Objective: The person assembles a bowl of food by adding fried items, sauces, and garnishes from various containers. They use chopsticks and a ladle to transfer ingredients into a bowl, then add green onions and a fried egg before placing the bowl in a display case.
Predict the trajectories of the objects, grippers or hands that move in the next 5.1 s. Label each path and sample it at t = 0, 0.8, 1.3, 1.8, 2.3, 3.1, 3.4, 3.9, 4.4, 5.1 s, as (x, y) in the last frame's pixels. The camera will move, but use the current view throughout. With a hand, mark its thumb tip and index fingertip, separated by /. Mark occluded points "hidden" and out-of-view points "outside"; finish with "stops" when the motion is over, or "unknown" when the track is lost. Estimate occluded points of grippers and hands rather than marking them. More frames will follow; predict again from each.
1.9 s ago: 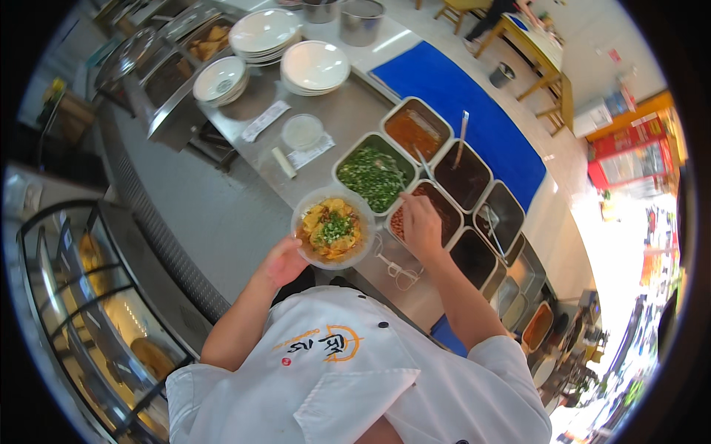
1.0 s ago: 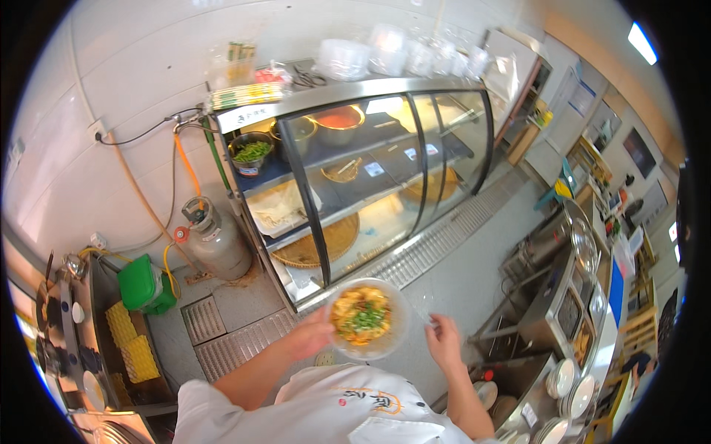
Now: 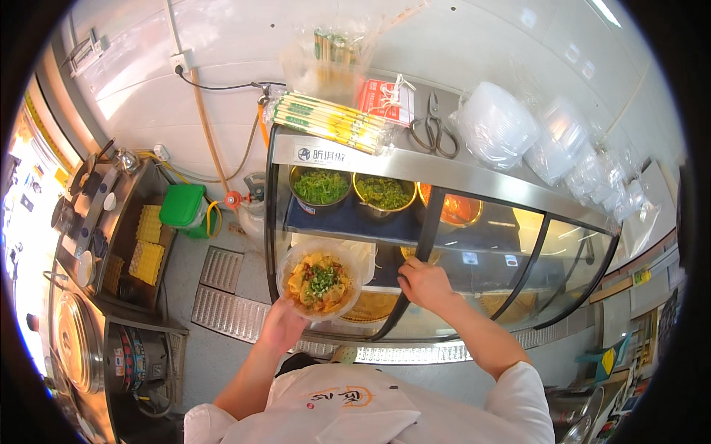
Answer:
clear plastic bowl of food: (320, 280) (333, 250) (341, 250) (334, 248) (334, 252) (332, 262) (332, 268) (337, 278) stops
black-framed sliding glass door: (475, 266) (423, 240) stops
handful of chopped cilantro: hidden hidden hidden (330, 192) (320, 252) (326, 263) (325, 270) (329, 279) (333, 279) (336, 278)
left hand: (289, 299)/(307, 281) (304, 267)/(317, 253) (311, 264)/(325, 252) (308, 262)/(318, 249) (306, 267)/(318, 253) (301, 274)/(318, 259) (300, 280)/(318, 264) (305, 289)/(325, 270) stops
right hand: (400, 276)/(400, 271) (328, 178)/(336, 170) (358, 170)/(356, 159) (330, 194)/(327, 185) (344, 233)/(340, 224) (328, 200)/(317, 186) (337, 256)/(339, 251) (350, 285)/(350, 280) (355, 283)/(356, 278) (372, 265)/(371, 269)

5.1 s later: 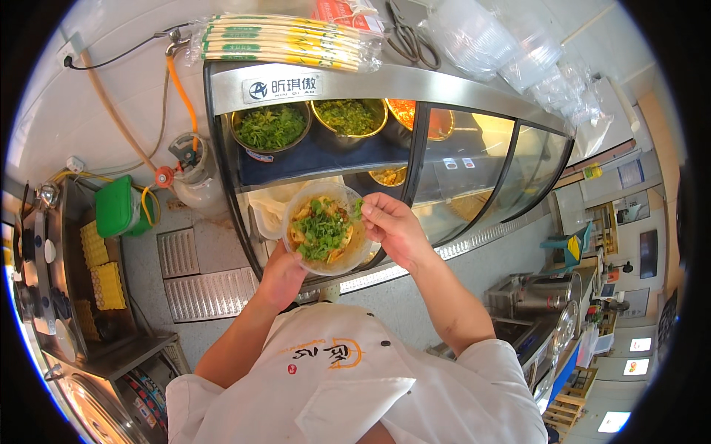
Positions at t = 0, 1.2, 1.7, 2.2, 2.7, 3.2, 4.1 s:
clear plastic bowl of food: (328, 228) (311, 244) (348, 256) (408, 339) (441, 414) (455, 434) (527, 358)
handful of chopped cilantro: (322, 230) (305, 247) (339, 255) (404, 335) (441, 413) (457, 432) (528, 356)
left hand: (299, 252)/(308, 224) (286, 268)/(297, 243) (313, 271)/(327, 246) (388, 328)/(397, 316) (444, 408)/(443, 404) (470, 421)/(461, 423) (538, 349)/(526, 347)
right hand: (364, 205)/(363, 209) (344, 172)/(341, 162) (390, 266)/(390, 265) (421, 357)/(417, 355) (440, 432)/(435, 432) outside (505, 402)/(499, 403)

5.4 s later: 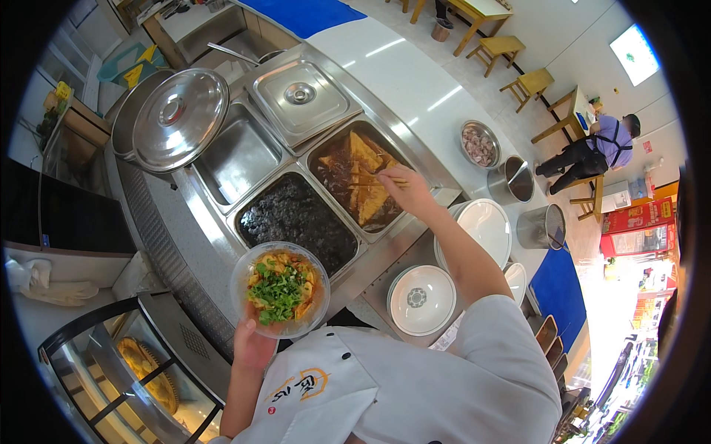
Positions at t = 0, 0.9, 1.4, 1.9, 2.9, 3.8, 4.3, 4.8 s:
clear plastic bowl of food: (280, 290) (282, 285) (289, 262) (298, 231) (304, 218) (324, 201) (316, 201) (305, 207)
handful of chopped cilantro: (278, 291) (278, 286) (284, 264) (293, 236) (298, 223) (318, 206) (313, 226) (301, 233)
pair of long wooden chopsticks: (375, 180) (380, 178) (423, 168) (441, 157) (442, 155) (426, 157) (393, 192) (369, 228)
triangular fried tofu piece: hidden hidden (373, 160) (381, 165) (385, 163) (339, 165) (312, 198) (306, 202)
left hand: (250, 322)/(262, 286) (250, 316)/(264, 283) (258, 287)/(274, 259) (270, 254)/(281, 234) (275, 238)/(285, 224) (298, 219)/(308, 210) (292, 226)/(307, 208) (281, 234)/(291, 215)
right hand: (381, 180)/(380, 176) (384, 162)/(382, 173) (460, 144)/(445, 162) (490, 136)/(470, 152) (491, 134)/(472, 151) (500, 133)/(471, 153) (447, 164)/(428, 183) (415, 216)/(412, 229)

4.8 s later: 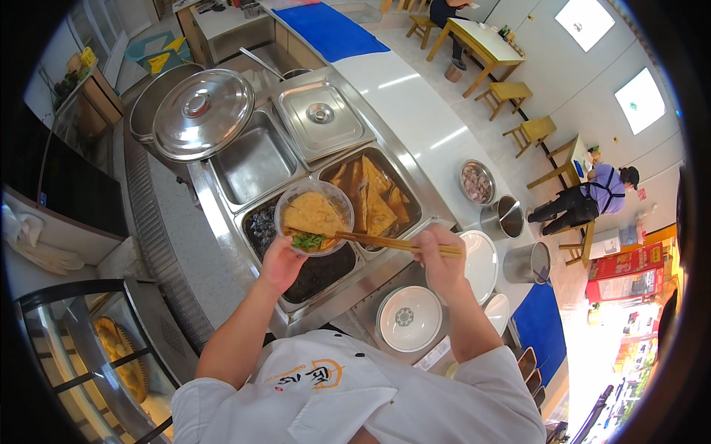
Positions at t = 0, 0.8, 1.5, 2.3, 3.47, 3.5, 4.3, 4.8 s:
clear plastic bowl of food: (314, 218) (268, 253) (271, 260) (275, 269) (286, 242) (287, 240) (320, 215) (319, 232)
handful of chopped cilantro: (307, 241) (264, 278) (268, 284) (274, 293) (281, 266) (282, 263) (307, 234) (317, 255)
pair of long wooden chopsticks: (375, 240) (355, 168) (360, 184) (362, 192) (370, 189) (373, 191) (389, 207) (415, 211)
triangular fried tofu piece: (312, 214) (265, 248) (267, 257) (270, 268) (280, 242) (281, 239) (317, 212) (319, 229)
braised whole egg: hidden hidden hidden (329, 187) (330, 179) (332, 178) (314, 217) (299, 248)
left hand: (289, 238)/(300, 223) (242, 280)/(255, 256) unknown
right hand: (417, 233)/(413, 245) (350, 162)/(352, 162) (356, 178)/(356, 181) (366, 182)/(359, 187) (400, 185)/(384, 189) (402, 186)/(386, 190) (416, 195)/(401, 202) (451, 199)/(433, 206)

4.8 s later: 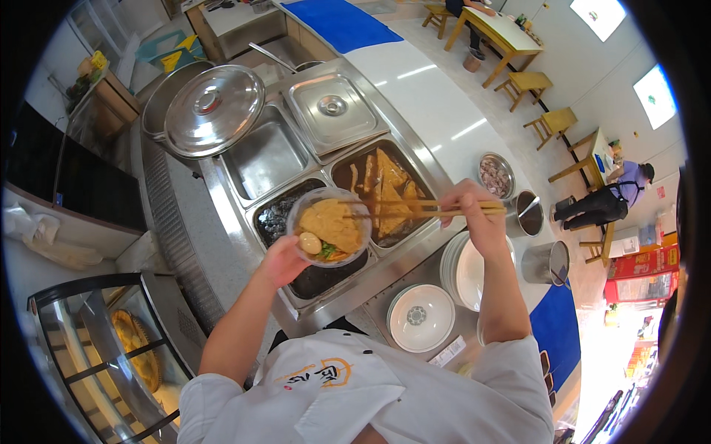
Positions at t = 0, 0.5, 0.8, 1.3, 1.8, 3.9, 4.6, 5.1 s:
clear plastic bowl of food: (329, 228) (282, 249) (253, 262) (232, 281) (260, 303) outside outside outside
handful of chopped cilantro: (327, 251) (287, 272) (263, 284) (237, 303) (255, 323) outside outside outside
pair of long wooden chopsticks: (422, 209) (425, 238) (376, 270) (372, 263) (375, 261) hidden hidden hidden
triangular fried tofu piece: (331, 223) (284, 243) (255, 255) (233, 275) (260, 295) outside outside outside
braised whole egg: (310, 243) (269, 269) (245, 285) (225, 298) (244, 308) outside outside outside
right hand: (461, 196)/(443, 202) (432, 225)/(425, 231) (380, 257)/(382, 261) (368, 259)/(378, 258) (355, 344)/(371, 334) outside outside unknown

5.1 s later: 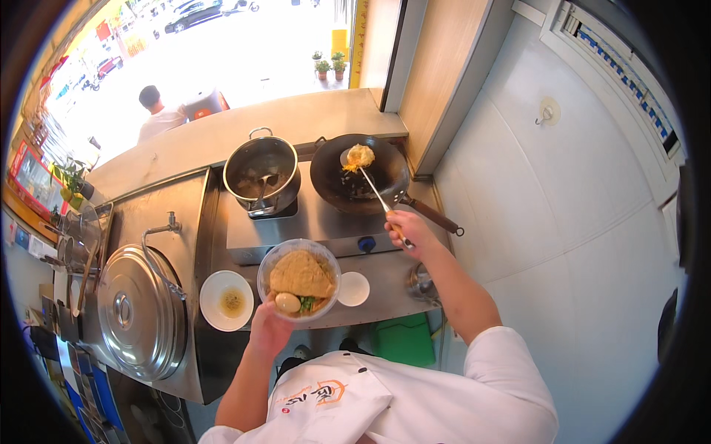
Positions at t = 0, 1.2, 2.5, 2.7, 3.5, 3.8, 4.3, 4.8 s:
clear plastic bowl of food: (299, 280) (325, 211) (253, 355) (230, 398) outside outside (114, 395) hidden
handful of chopped cilantro: (307, 303) (328, 234) (269, 373) (248, 414) outside outside (123, 402) hidden
triangular fried tofu piece: (301, 274) (308, 209) (232, 361) (214, 403) outside outside (114, 400) hidden
braised whole egg: (288, 302) (312, 229) (253, 377) (237, 417) outside outside (120, 404) hidden
metal ladle with wooden handle: (375, 192) (388, 233) (357, 219) (357, 219) hidden hidden hidden hidden
fried egg: (359, 157) (327, 205) (249, 352) (226, 397) outside outside (114, 391) hidden
left hand: (272, 301)/(289, 280) (300, 227)/(315, 216) (239, 387)/(243, 357) (226, 426)/(224, 394) outside outside outside outside
right hand: (389, 216)/(388, 220) (455, 293)/(445, 265) (396, 211)/(399, 193) (281, 329)/(270, 314) outside (149, 436)/(154, 438) (109, 389)/(117, 390) (141, 426)/(145, 425)

